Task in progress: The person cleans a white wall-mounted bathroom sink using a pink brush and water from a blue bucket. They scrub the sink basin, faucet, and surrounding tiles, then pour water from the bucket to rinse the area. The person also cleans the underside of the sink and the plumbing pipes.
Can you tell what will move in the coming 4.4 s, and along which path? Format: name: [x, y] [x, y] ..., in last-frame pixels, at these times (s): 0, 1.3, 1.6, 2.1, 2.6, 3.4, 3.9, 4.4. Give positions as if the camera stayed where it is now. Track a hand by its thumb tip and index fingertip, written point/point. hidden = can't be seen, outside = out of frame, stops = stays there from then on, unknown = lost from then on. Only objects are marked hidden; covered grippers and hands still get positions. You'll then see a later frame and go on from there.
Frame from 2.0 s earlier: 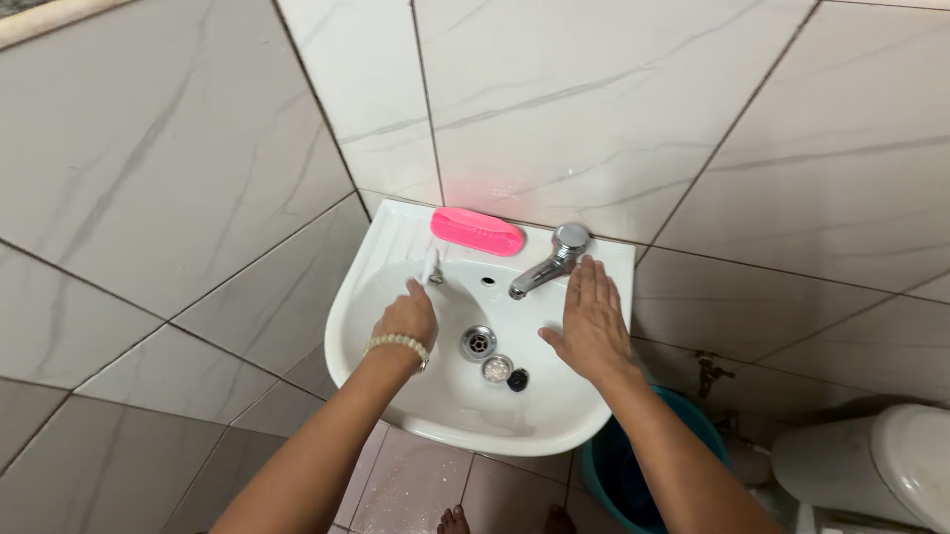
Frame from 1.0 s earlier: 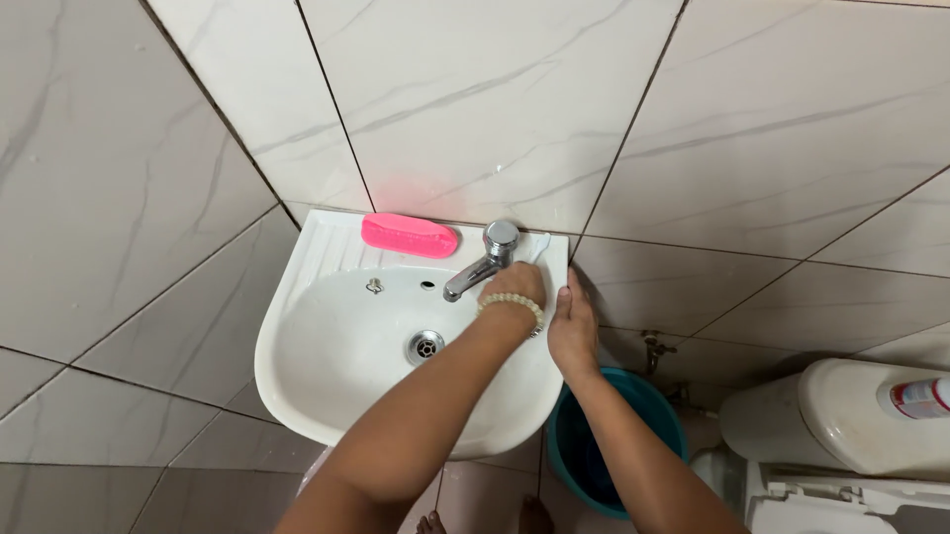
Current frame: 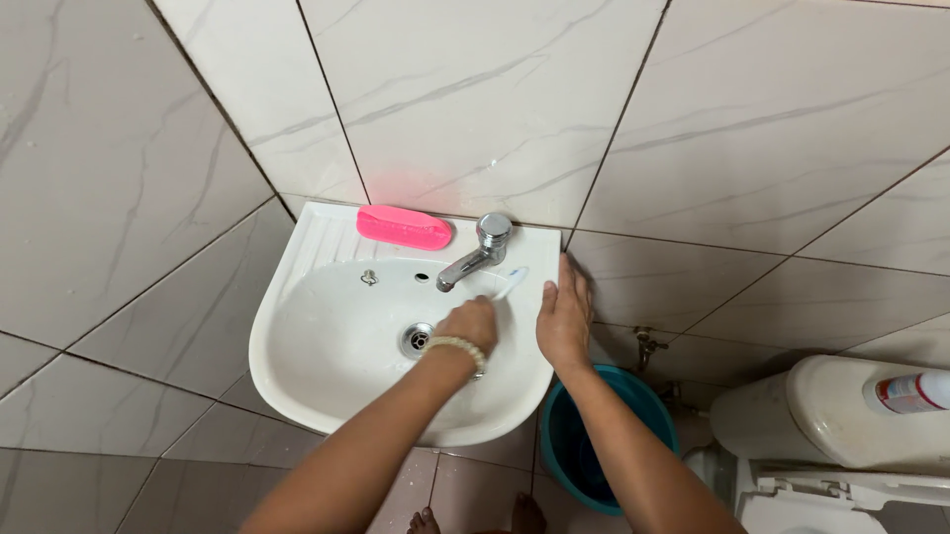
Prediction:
white and blue toothbrush: [503, 291] [486, 368] [506, 360] [450, 361] [463, 366] [483, 377] [499, 360] [518, 339]
left hand: [485, 311]/[480, 313] [451, 391]/[444, 383] [465, 400]/[467, 384] [427, 401]/[454, 369] [441, 396]/[442, 382] [473, 402]/[469, 400] [516, 400]/[511, 394] [530, 384]/[529, 383]
right hand: [542, 283]/[556, 257] [519, 281]/[518, 252] [517, 281]/[518, 252] [516, 281]/[519, 254] [515, 280]/[517, 251] [523, 281]/[524, 253] [534, 280]/[525, 252] [540, 279]/[526, 251]

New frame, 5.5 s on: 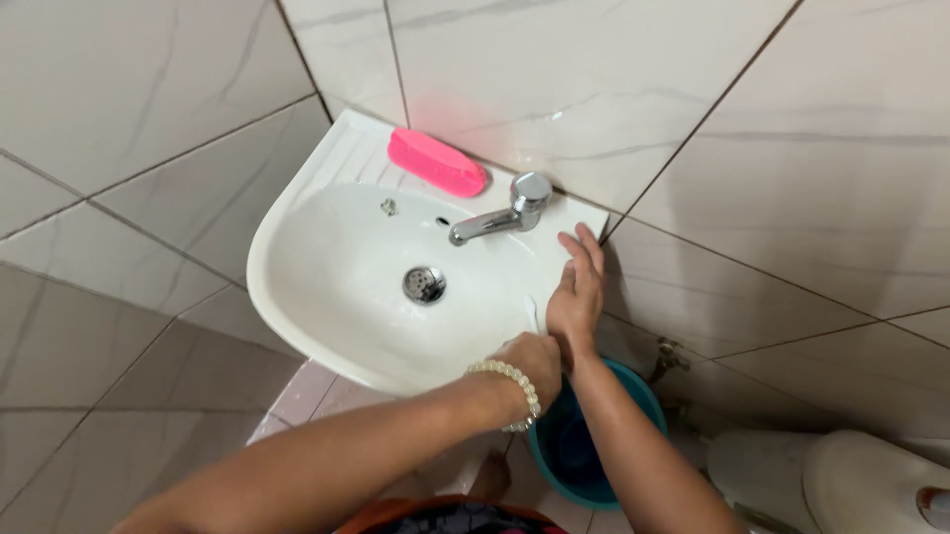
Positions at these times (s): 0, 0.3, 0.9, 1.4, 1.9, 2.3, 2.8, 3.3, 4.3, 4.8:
white and blue toothbrush: [533, 320] [537, 312] [505, 303] [521, 286] [484, 337] [423, 306] [350, 268] [368, 293] [405, 303] [425, 280]
round metal drain strainer: [423, 283] [423, 283] [423, 283] [423, 283] [423, 283] [423, 283] [423, 283] [431, 314] stops
small black drain plug: hidden hidden hidden hidden hidden hidden hidden [430, 315] [452, 323] [452, 323]
left hand: [542, 372]/[539, 365] [550, 361]/[542, 361] [535, 353]/[533, 356] [540, 332]/[538, 327] [467, 374]/[467, 370] [333, 370]/[330, 353] [328, 303]/[329, 292] [334, 302]/[336, 293] [373, 332]/[378, 321] [405, 311]/[403, 310]
right hand: [575, 268]/[563, 240] [575, 267]/[563, 239] [572, 273]/[559, 245] [573, 269]/[559, 242] [551, 261]/[551, 235] [508, 283]/[542, 227] [507, 283]/[542, 229] [504, 282]/[541, 229] stops

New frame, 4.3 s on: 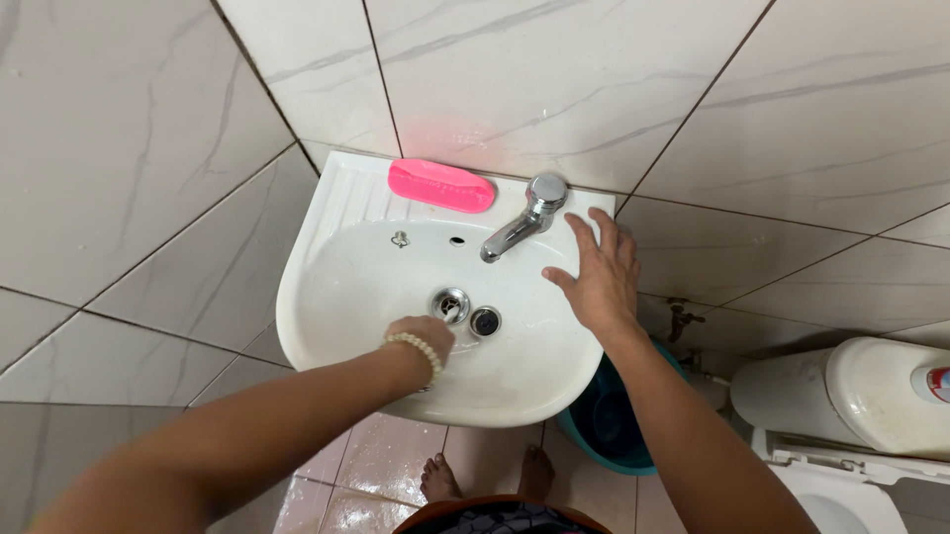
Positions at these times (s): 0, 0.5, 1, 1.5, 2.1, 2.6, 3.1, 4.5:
white and blue toothbrush: [447, 317] [462, 291] [435, 244] [450, 266] [561, 269] [620, 226] [527, 311] hidden
left hand: [424, 353]/[424, 342] [451, 326]/[446, 325] [414, 236]/[404, 250] [410, 265]/[405, 270] [531, 292]/[527, 283] [595, 249]/[583, 250] [505, 320]/[491, 320] [569, 401]/[571, 389]
right hand: [544, 274]/[569, 217] [541, 276]/[567, 219] [542, 274]/[569, 220] [544, 275]/[571, 223] [605, 286]/[598, 290] [607, 294]/[596, 289] [615, 283]/[603, 291] [633, 389]/[617, 396]

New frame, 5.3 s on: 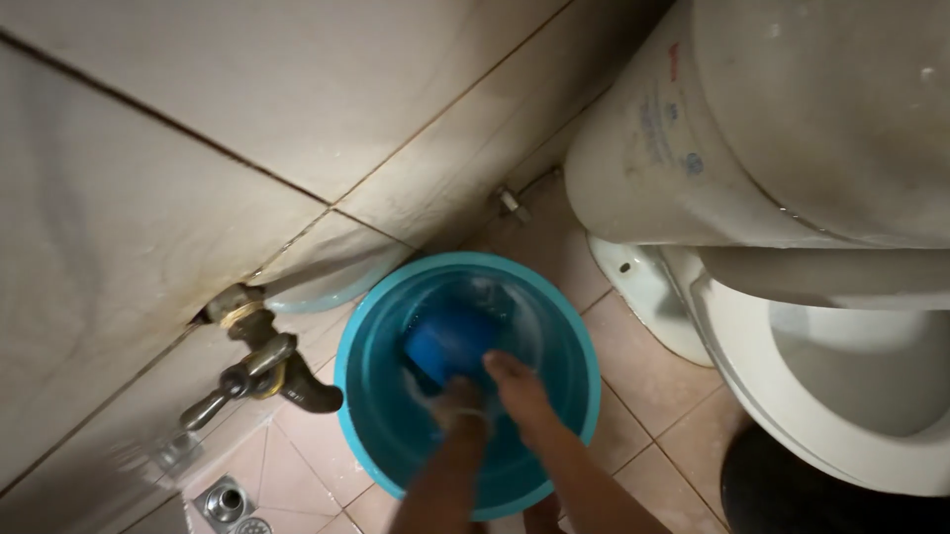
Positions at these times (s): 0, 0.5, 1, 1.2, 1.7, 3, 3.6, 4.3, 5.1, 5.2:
blue plastic water dipper: [457, 343] [444, 343] [465, 350] [437, 341] [455, 364] hidden hidden hidden hidden hidden
left hand: [472, 401]/[468, 393] [471, 383]/[467, 380] [443, 415]/[442, 378] [422, 409]/[421, 371] [461, 418]/[447, 396] unknown
right hand: [489, 357]/[490, 355] [507, 353]/[511, 351] [511, 354]/[512, 352] [509, 358]/[511, 357] [505, 359]/[508, 358] unknown

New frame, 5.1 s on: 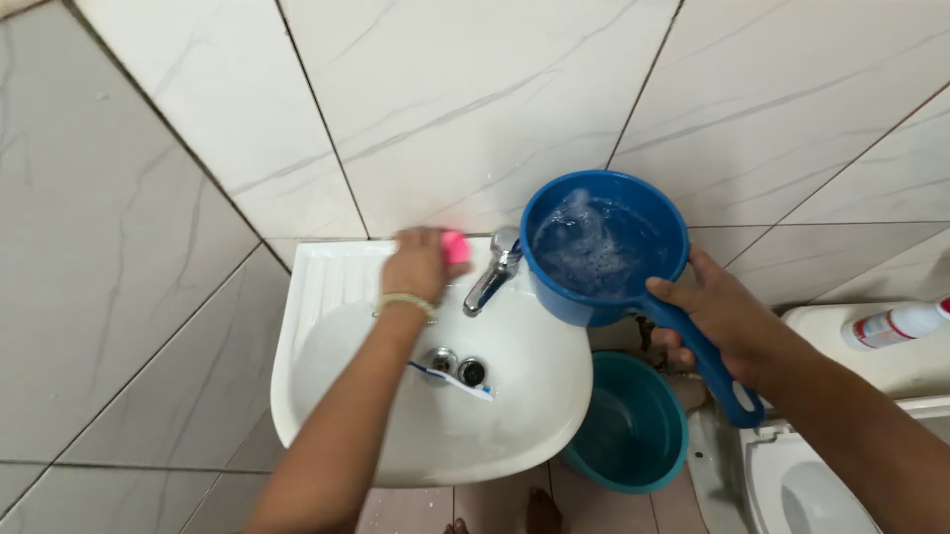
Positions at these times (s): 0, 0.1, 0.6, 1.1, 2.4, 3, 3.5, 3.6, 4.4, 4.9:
pink scrub brush: [438, 248] [457, 244] [410, 250] [283, 398] [365, 373] [328, 309] [447, 343] [401, 339] [312, 316] [296, 364]
blue plastic water dipper: [604, 246] [605, 242] [611, 245] [604, 239] [594, 264] [393, 368] [407, 345] [363, 332] stops
left hand: [468, 266]/[441, 230] [474, 265]/[447, 233] [427, 262]/[399, 248] [342, 393]/[321, 378] [398, 353]/[373, 347] [347, 325]/[310, 311] [455, 348]/[443, 338] [408, 320]/[411, 317] [303, 317]/[298, 303] [285, 320]/[304, 316]
right hand: [645, 282]/[662, 245] [648, 283]/[664, 250] [645, 291]/[670, 244] [642, 287]/[666, 244] [649, 328]/[661, 276] [439, 418]/[460, 333] [446, 377]/[452, 313] [403, 383]/[401, 318] [298, 334]/[323, 307] [257, 350]/[297, 297]

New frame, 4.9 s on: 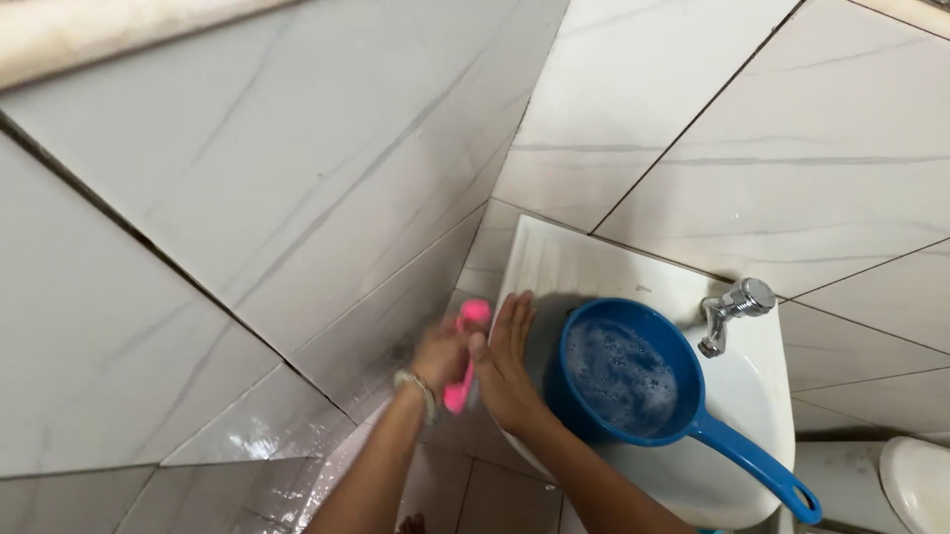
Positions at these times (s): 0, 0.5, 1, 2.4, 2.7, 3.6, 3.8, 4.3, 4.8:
pink scrub brush: [466, 356] [478, 306] [480, 332] [454, 423] [482, 457] [472, 439] [429, 349] [472, 273] [493, 272]
left hand: [482, 312]/[487, 311] [485, 278]/[492, 275] [481, 289]/[498, 294] [471, 420]/[439, 401] [518, 467]/[486, 442] [490, 439]/[461, 400] [450, 374]/[435, 344] [489, 289]/[477, 257] [512, 285]/[502, 254]
right hand: [477, 342]/[512, 299] [467, 357]/[506, 306] [465, 348]/[503, 300] [551, 412]/[502, 404] [560, 416]/[506, 410] [507, 442]/[492, 364] [497, 420]/[490, 345] [522, 410]/[539, 327] [535, 410]/[551, 329]

